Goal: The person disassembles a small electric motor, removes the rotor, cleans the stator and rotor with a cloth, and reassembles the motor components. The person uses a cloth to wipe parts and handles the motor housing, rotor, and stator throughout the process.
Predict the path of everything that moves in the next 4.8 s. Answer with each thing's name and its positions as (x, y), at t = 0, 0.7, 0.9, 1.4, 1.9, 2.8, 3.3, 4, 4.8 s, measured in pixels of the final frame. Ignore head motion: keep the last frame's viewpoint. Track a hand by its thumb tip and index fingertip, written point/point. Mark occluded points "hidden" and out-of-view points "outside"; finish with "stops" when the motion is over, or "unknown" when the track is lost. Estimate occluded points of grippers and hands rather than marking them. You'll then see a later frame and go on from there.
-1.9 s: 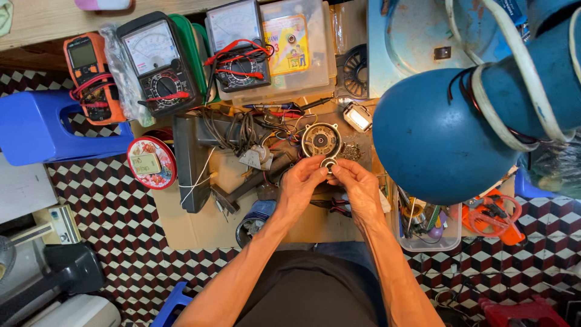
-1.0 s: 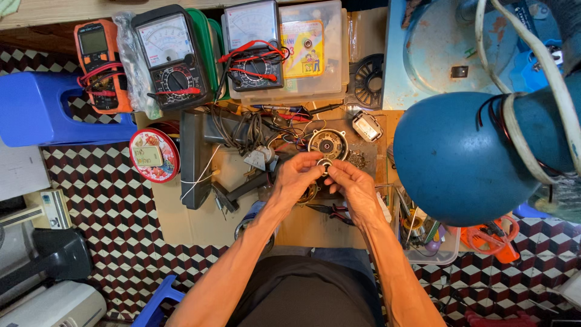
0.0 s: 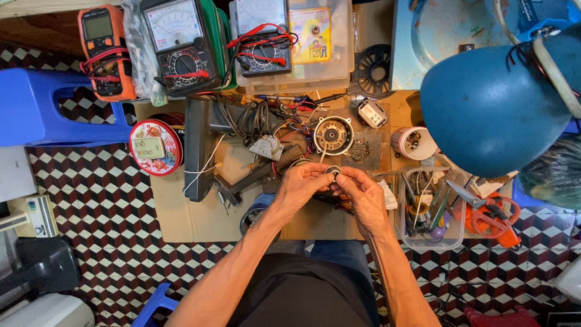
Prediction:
small round metal bearing cap: (333, 173) (320, 221) (310, 217) (252, 234) (261, 234) (265, 225) (255, 221) (241, 224) (331, 197)
round metal motor end housing: (333, 135) (333, 135) (333, 135) (333, 135) (361, 114) (366, 132) (366, 132) (342, 157) (342, 157)
round tin of dirty wipe scraps: (255, 221) (255, 221) (255, 221) (255, 221) (255, 221) (255, 221) (255, 221) (272, 232) (389, 190)
left hand: (330, 177)/(330, 171) (313, 226)/(322, 217) (298, 224)/(310, 215) (252, 238)/(255, 233) (259, 236)/(260, 230) (264, 236)/(264, 223) (254, 226)/(257, 215) (238, 227)/(241, 219) (332, 204)/(332, 191)
right hand: (341, 178)/(337, 172) (326, 226)/(324, 214) (326, 224)/(317, 212) (373, 135)/(369, 136) (373, 116)/(367, 112) (382, 146)/(393, 120) (373, 142)/(371, 130) (287, 227)/(296, 206) (401, 195)/(397, 188)

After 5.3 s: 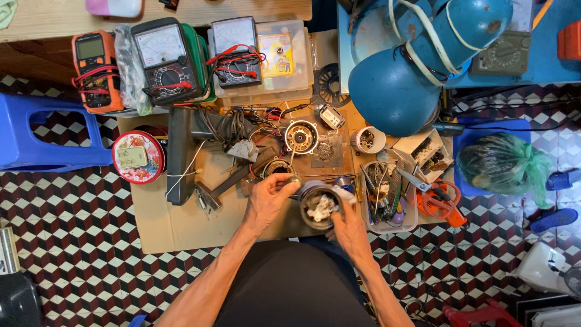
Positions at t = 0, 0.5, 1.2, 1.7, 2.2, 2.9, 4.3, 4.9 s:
small round metal bearing cap: (294, 182) (279, 197) (243, 210) (228, 207) (228, 206) (246, 192) (257, 183) hidden
round metal motor end housing: (300, 137) (300, 137) (300, 137) (300, 137) (300, 137) (300, 137) (293, 144) (289, 150)
round tin of dirty wipe scraps: (320, 205) (266, 234) (255, 234) (255, 234) (255, 234) (308, 231) (341, 158) (341, 158)
square metal plate with small parts: (327, 151) (327, 151) (324, 155) (359, 194) (365, 210) (364, 204) stops
left hand: (295, 185)/(295, 177) (280, 201)/(280, 192) (241, 215)/(244, 207) (226, 211)/(227, 202) (227, 210)/(228, 200) (245, 198)/(247, 189) (256, 187)/(256, 181) (285, 179)/(287, 171)
right hand: (336, 213)/(335, 194) (277, 225)/(279, 212) (313, 159)/(345, 151) (371, 194)/(375, 193) (372, 186)/(379, 179) (331, 234)/(329, 213) (298, 162)/(297, 125) (297, 169)/(295, 126)

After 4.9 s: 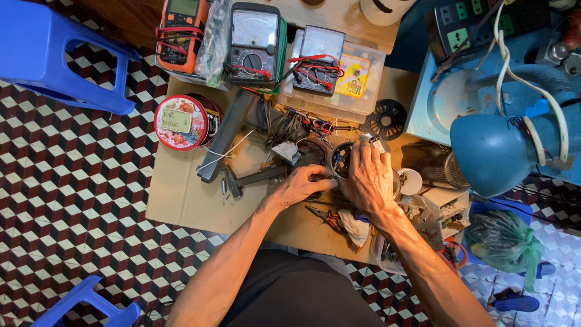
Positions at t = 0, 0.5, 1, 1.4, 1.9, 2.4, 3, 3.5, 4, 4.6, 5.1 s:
small round metal bearing cap: hidden hidden (314, 135) (314, 128) (311, 131) (317, 140) (330, 146) (359, 152) (365, 151) (371, 156) (363, 175)
round metal motor end housing: (347, 160) (346, 158) (346, 160) (346, 163) (347, 166) (351, 176) (357, 185) (382, 190) (386, 195) (383, 193) (379, 190)
dark grey fan stand with wrapped cord: (235, 131) (235, 131) (238, 131) (240, 132) (237, 130) (245, 129) (255, 130) (279, 139) (283, 141) (287, 145) (291, 142)
left hand: (334, 185)/(332, 178) (332, 184)/(331, 178) (310, 130)/(314, 130) (313, 120)/(315, 123) (309, 128)/(311, 130) (312, 140)/(315, 141) (328, 148)/(329, 148) (354, 156)/(354, 156) (363, 152)/(362, 151) (374, 154)/(370, 155) (365, 178)/(360, 171)
right hand: (344, 180)/(359, 140) (341, 178)/(358, 138) (336, 178)/(361, 140) (338, 181)/(358, 145) (341, 186)/(359, 151) (345, 197)/(362, 163) (348, 206)/(371, 172) (370, 203)/(379, 194) (396, 198)/(402, 187) (396, 186)/(399, 182) (404, 194)/(401, 173)

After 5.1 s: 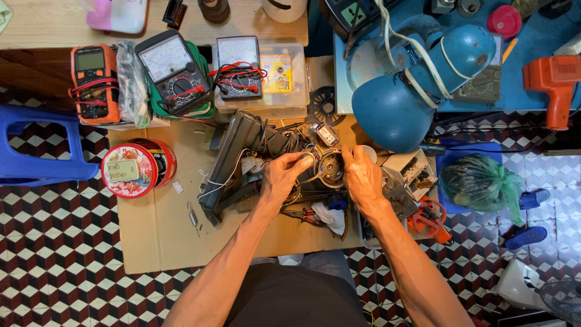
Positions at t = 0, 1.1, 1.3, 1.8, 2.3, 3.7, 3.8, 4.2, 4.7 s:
small round metal bearing cap: (308, 158) hidden hidden (304, 186) (315, 180) (308, 191) stops
left hand: (308, 161)/(306, 155) (323, 194)/(321, 184) (326, 193)/(323, 179) (303, 189)/(302, 184) (314, 183)/(313, 177) (306, 195)/(306, 188) stops
right hand: (356, 164)/(348, 146) (343, 151)/(340, 144) (356, 149)/(360, 146) (337, 159)/(330, 152) (344, 164)/(339, 157) (333, 165)/(332, 161) (335, 166)/(332, 161) (331, 167)/(331, 160) (338, 166)/(342, 151)

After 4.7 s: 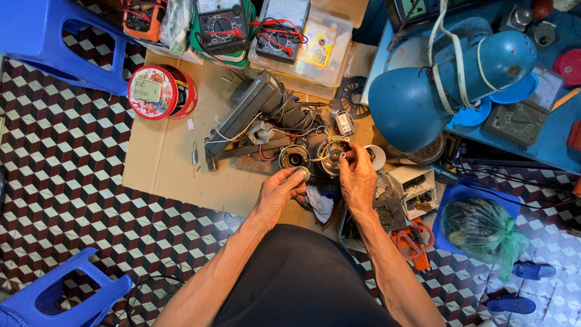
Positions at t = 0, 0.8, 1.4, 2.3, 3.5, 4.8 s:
small round metal bearing cap: (303, 173) (306, 173) (306, 174) (303, 175) (297, 175) (314, 165)
small metal bushing: (343, 155) (355, 144) (359, 144) (351, 158) hidden hidden
left hand: (298, 174)/(303, 170) (302, 174)/(307, 171) (301, 175)/(307, 171) (299, 176)/(304, 173) (293, 175)/(299, 173) (316, 167)/(313, 158)
right hand: (341, 158)/(351, 145) (352, 148)/(360, 136) (366, 145)/(361, 137) (352, 162)/(356, 156) (334, 159)/(339, 154) (348, 168)/(356, 148)

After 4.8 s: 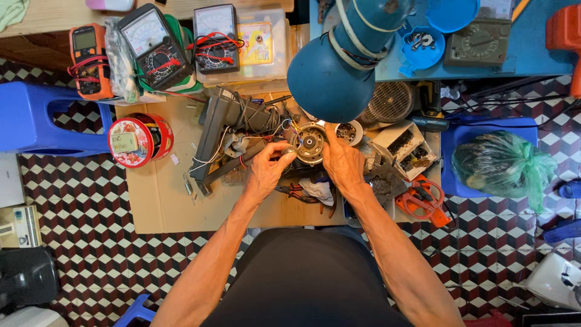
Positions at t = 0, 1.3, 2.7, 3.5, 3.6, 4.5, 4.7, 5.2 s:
right hand: (327, 144)/(328, 122) (322, 137)/(343, 131) (323, 139)/(343, 131) (317, 143)/(311, 135) (318, 143)/(312, 138) stops

